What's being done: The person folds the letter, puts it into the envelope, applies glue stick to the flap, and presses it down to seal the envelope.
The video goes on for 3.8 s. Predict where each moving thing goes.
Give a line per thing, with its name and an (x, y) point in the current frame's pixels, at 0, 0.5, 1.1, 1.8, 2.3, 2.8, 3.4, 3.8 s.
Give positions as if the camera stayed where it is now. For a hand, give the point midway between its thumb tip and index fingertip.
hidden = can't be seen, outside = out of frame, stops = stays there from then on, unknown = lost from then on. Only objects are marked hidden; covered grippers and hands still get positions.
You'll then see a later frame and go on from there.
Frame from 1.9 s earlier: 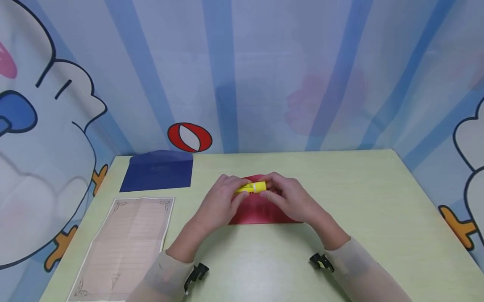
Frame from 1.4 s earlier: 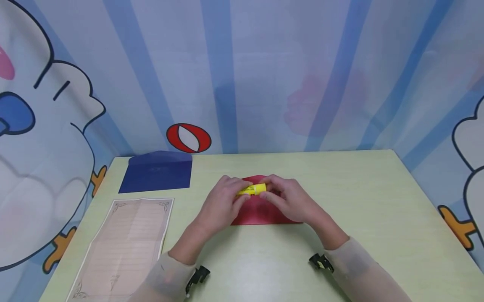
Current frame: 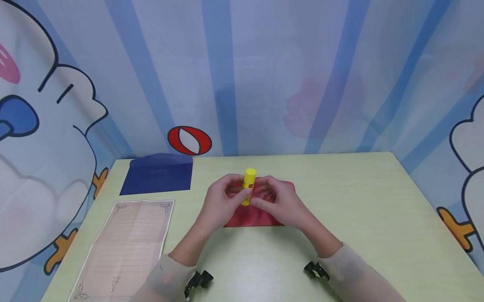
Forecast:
yellow glue stick: (248, 186) (252, 189) (265, 182) (314, 174) (339, 185) (342, 190) (341, 190) (339, 185)
left hand: (248, 182) (250, 185) (243, 182) (238, 183) stops
right hand: (250, 190) (251, 190) (262, 184) (307, 177) (331, 187) (335, 191) (333, 189) (324, 179)

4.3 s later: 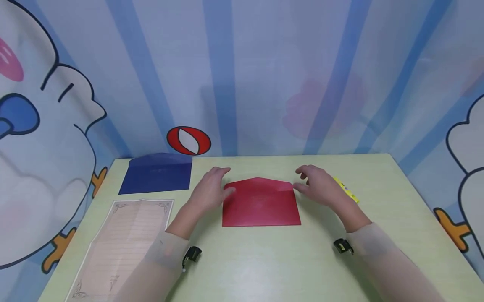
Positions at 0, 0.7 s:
right hand: (291, 177) (277, 183)

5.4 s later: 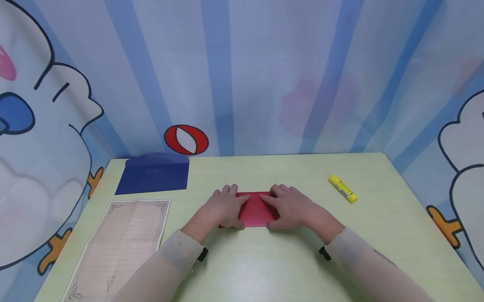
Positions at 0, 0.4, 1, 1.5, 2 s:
red envelope: (256, 209) (256, 209) (257, 208) (253, 187) (253, 179)
left hand: (245, 208) (240, 210) (230, 212) (229, 190) (231, 180)
right hand: (262, 206) (268, 206) (278, 207) (274, 189) (273, 180)

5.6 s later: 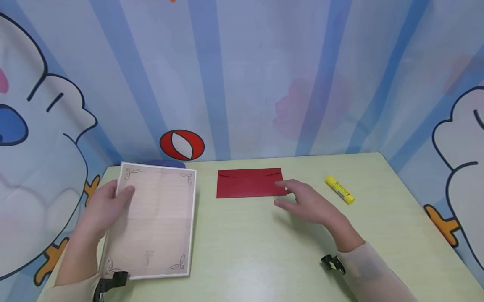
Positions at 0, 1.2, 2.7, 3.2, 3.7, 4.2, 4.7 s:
beige lined letter paper: (151, 221) (241, 192) (247, 182) (247, 193) (251, 200) (256, 220) (249, 175)
left hand: (140, 182) (219, 161) (224, 176) (227, 179) (231, 185) (242, 198) (229, 173)
right hand: (272, 191) (267, 178) (270, 174) (272, 176) (269, 178) (263, 184) (268, 177)

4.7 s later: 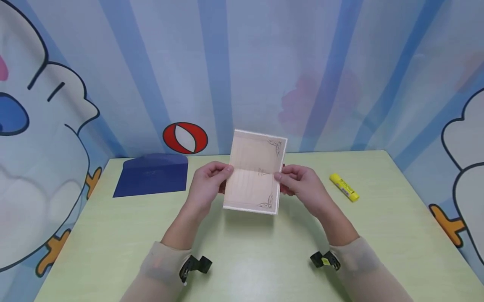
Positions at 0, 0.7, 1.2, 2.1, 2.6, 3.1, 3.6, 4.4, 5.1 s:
beige lined letter paper: (255, 172) (258, 185) (257, 190) (259, 197) (252, 187) (253, 196) (265, 193) (258, 201) (262, 196)
left hand: (233, 168) (234, 171) (236, 172) (257, 185) (241, 172) (249, 180) (250, 189) (253, 189) (240, 192)
right hand: (273, 174) (275, 172) (274, 172) (259, 186) (270, 179) (261, 185) (268, 178) (258, 189) (272, 176)

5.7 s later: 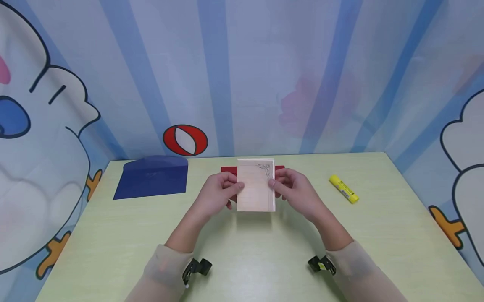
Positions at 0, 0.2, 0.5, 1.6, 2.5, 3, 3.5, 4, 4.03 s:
beige lined letter paper: (256, 185) (254, 181) (257, 179) (259, 177) (259, 177) (259, 177) (257, 178) (264, 169) (265, 168)
dark blue envelope: (153, 177) (153, 177) (153, 177) (151, 178) (158, 187) (171, 189) (192, 180) (231, 183) (233, 183)
left hand: (243, 183) (241, 181) (234, 175) (131, 180) (139, 183) (154, 171) (175, 162) (212, 159) (213, 158)
right hand: (267, 177) (266, 181) (268, 180) (270, 177) (271, 177) (270, 177) (269, 177) (276, 171) (277, 170)

